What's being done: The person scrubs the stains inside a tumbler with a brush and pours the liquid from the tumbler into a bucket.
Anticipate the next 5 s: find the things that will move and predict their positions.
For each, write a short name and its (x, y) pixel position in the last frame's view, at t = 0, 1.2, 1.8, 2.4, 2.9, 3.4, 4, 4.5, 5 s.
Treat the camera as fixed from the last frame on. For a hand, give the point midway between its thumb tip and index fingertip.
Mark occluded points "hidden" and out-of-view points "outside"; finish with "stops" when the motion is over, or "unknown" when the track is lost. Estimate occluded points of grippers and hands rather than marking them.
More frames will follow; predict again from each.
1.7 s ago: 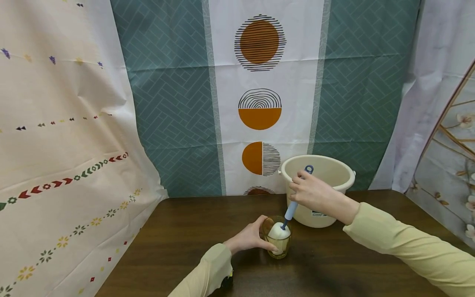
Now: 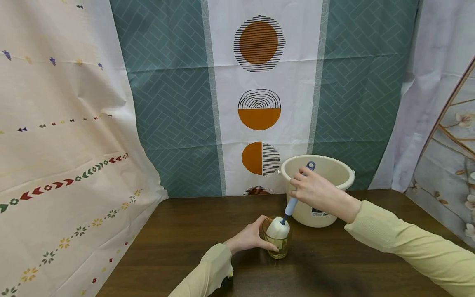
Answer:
sponge brush with blue handle: (292, 206) (293, 204) (294, 204) (293, 203) (295, 199) (298, 197) (299, 198) stops
right hand: (296, 193) (297, 191) (298, 192) (298, 189) (300, 186) (303, 185) (306, 186) stops

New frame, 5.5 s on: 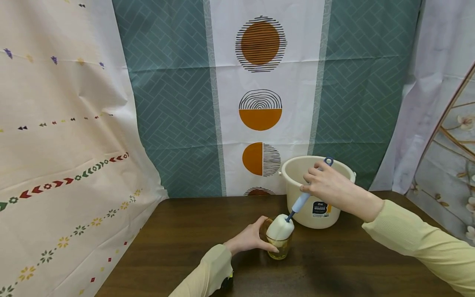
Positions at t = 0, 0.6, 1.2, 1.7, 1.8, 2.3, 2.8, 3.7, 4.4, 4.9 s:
sponge brush with blue handle: (300, 203) (298, 200) (298, 199) (298, 202) (297, 203) (295, 206) (293, 209) (294, 211) (294, 208) (295, 205)
right hand: (307, 190) (305, 187) (306, 187) (305, 189) (304, 190) (301, 193) (298, 197) (298, 199) (300, 194) (301, 192)

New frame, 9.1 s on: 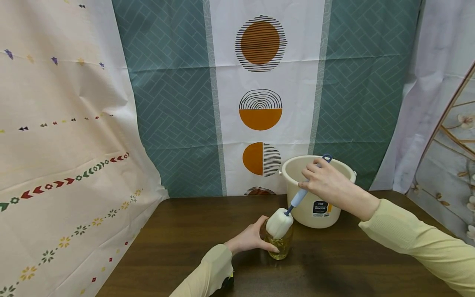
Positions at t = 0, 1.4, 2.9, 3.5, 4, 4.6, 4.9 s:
sponge brush with blue handle: (298, 198) (301, 201) (295, 206) (293, 211) (295, 209) (294, 206) (295, 204)
right hand: (305, 185) (308, 188) (301, 194) (297, 198) (299, 198) (300, 193) (302, 191)

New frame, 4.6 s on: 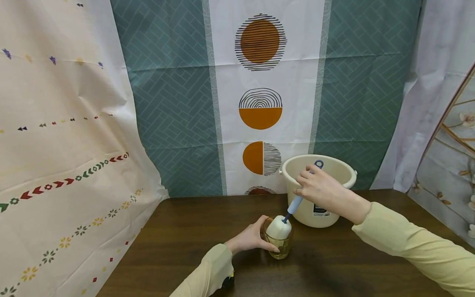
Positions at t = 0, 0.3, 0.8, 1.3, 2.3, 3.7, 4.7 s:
sponge brush with blue handle: (295, 205) (296, 203) (298, 201) (300, 202) (297, 200) (310, 203) (318, 206)
right hand: (301, 192) (302, 190) (305, 189) (305, 190) (304, 187) (319, 195) (331, 199)

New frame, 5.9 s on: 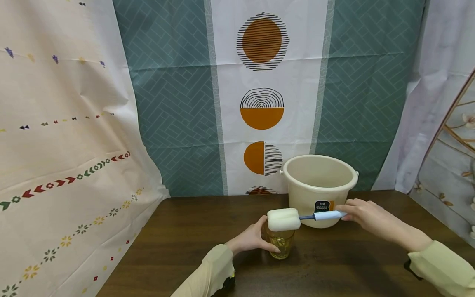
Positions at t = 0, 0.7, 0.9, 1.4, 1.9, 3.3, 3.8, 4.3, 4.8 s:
sponge brush with blue handle: (327, 215) (340, 211) (346, 214) (361, 226) (364, 237) (363, 250) stops
right hand: (337, 217) (354, 215) (359, 218) (374, 230) (376, 240) (373, 255) (370, 252) (363, 209) (360, 181)

